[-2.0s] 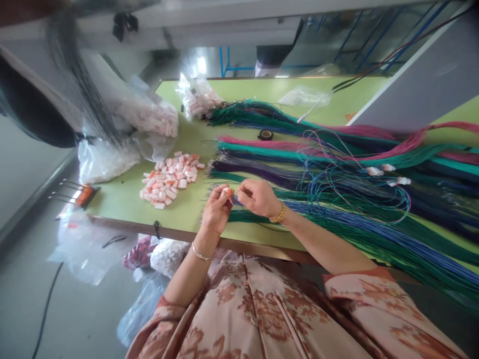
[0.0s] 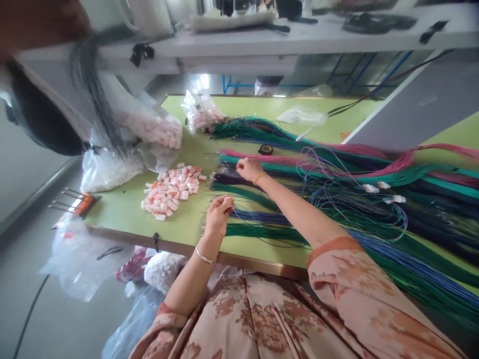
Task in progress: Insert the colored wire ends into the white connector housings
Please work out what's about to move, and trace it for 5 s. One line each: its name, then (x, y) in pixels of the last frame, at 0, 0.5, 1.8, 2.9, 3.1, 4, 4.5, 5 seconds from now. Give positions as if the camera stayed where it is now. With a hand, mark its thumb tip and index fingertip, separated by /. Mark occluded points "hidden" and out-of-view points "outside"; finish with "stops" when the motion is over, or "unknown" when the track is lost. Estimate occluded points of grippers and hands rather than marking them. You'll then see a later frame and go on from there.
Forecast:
white and orange connector housing: (228, 201) (228, 201) (233, 199) (235, 196) (235, 192) (231, 189) stops
left hand: (230, 198)/(228, 198) (230, 198)/(229, 199) (235, 198)/(232, 196) (239, 195)/(232, 196) (239, 190)/(233, 191) (233, 187)/(230, 186) stops
right hand: (239, 169)/(239, 171) (240, 165)/(238, 166) (243, 205)/(244, 205) (240, 198)/(242, 202) (239, 197)/(243, 200) (243, 166)/(243, 167) (252, 165)/(250, 165) (237, 174)/(236, 174)

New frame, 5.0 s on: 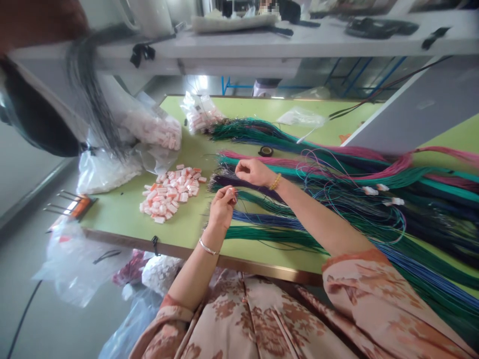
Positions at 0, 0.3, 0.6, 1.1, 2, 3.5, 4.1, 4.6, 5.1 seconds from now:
white and orange connector housing: (231, 191) (234, 190) (235, 190) (237, 191) (238, 193) (236, 187) (236, 184) (240, 184) (241, 184)
thin teal wire: hidden hidden hidden hidden hidden (236, 154) (244, 182) stops
left hand: (234, 189)/(230, 188) (235, 189)/(232, 188) (237, 189)/(233, 188) (237, 190)/(234, 188) (241, 191)/(236, 191) (239, 183)/(236, 183) (238, 181)/(235, 181) (241, 182)/(237, 181) (243, 184)/(239, 182)
right hand: (237, 176)/(237, 176) (244, 191)/(244, 191) (245, 193)/(245, 193) (245, 194)/(245, 194) (243, 195)/(245, 197) (236, 157)/(234, 158) (243, 181)/(245, 182) (248, 183)/(248, 185) (246, 183)/(248, 188)

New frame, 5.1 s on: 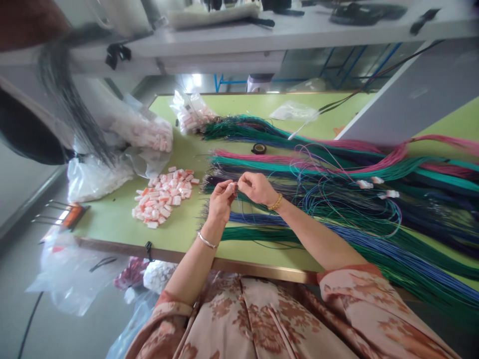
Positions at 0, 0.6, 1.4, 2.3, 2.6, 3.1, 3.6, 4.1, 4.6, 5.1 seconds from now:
thin pink wire: hidden hidden hidden hidden (227, 151) (215, 150) (232, 175) (239, 183) stops
right hand: (238, 184)/(241, 188) (237, 189)/(238, 192) (238, 156)/(237, 157) (231, 150)/(230, 151) (229, 151)/(231, 150) (218, 152)/(217, 154) (232, 176)/(233, 176) (241, 184)/(242, 186) stops

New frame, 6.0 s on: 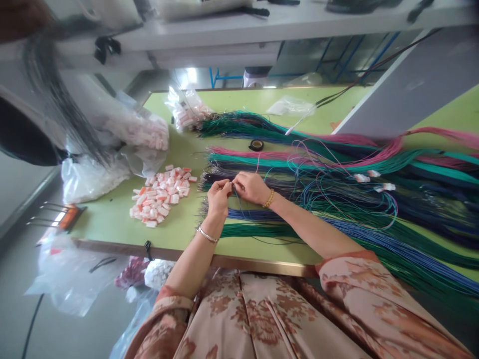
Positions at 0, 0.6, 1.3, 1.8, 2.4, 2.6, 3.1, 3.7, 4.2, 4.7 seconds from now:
white and orange connector housing: (230, 184) (230, 180) (383, 138) (341, 157) (336, 163) stops
white and orange connector housing: hidden hidden hidden hidden hidden hidden (149, 225) (184, 219) (209, 213) (210, 215)
left hand: (233, 182)/(228, 183) (231, 176)/(229, 177) (249, 195)/(242, 179) (248, 195)/(240, 180) (200, 183)/(204, 176) (169, 199)/(173, 192) (155, 229)/(154, 222) (178, 215)/(184, 213) (209, 212)/(209, 208) (211, 214)/(211, 210)
right hand: (235, 184)/(235, 186) (241, 187)/(240, 178) (357, 148)/(358, 156) (342, 154)/(351, 154) (232, 225)/(230, 226) (221, 228)/(222, 228) (221, 225)/(220, 224) (214, 219)/(217, 217) (220, 220)/(222, 221) (222, 223)/(223, 223)

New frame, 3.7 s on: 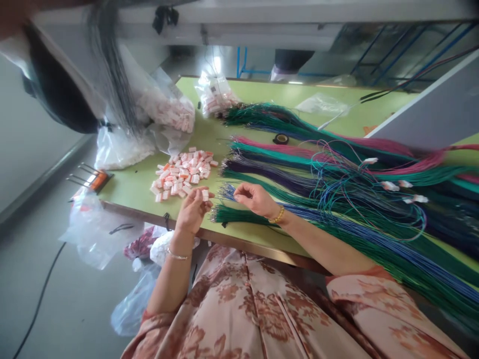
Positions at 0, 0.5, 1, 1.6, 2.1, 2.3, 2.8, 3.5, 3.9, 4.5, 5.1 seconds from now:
white and orange connector housing: (205, 194) (231, 192) (231, 194) (230, 197) (226, 204) (227, 204) (229, 203) (235, 194) (237, 194) (236, 196) (233, 196)
left hand: (202, 189)/(205, 189) (231, 192)/(231, 189) (233, 192)/(232, 190) (234, 194)/(230, 195) (230, 201)/(227, 200) (230, 202)/(228, 201) (232, 200)/(230, 199) (236, 193)/(234, 190) (238, 193)/(237, 190) (241, 194)/(236, 194) (238, 194)/(233, 195)
right hand: (235, 199)/(237, 199) (241, 200)/(242, 202) (242, 204)/(243, 204) (238, 206)/(237, 207) (241, 192)/(243, 193) (240, 194)/(242, 196) (247, 189)/(250, 193) (244, 199)/(246, 199) (246, 201)/(248, 202) (242, 203)/(244, 205) (241, 193)/(240, 196)

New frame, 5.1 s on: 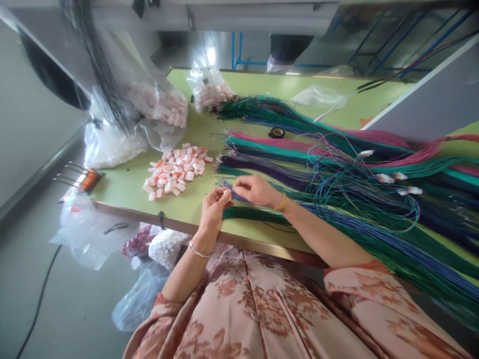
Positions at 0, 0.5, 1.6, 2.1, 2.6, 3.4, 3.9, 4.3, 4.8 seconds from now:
white and orange connector housing: (228, 193) (227, 195) (234, 188) (234, 188) (232, 190) (231, 185) stops
left hand: (232, 191)/(228, 192) (231, 193)/(229, 193) (235, 187)/(234, 184) (235, 187)/(234, 184) (236, 186)/(233, 187) (235, 183)/(232, 183) stops
right hand: (235, 189)/(235, 193) (234, 174)/(232, 175) (244, 194)/(248, 198) (246, 195)/(248, 198) (238, 194)/(243, 198) (240, 190)/(241, 194) (243, 177)/(242, 180) (244, 163)/(244, 165) (253, 161)/(253, 163)

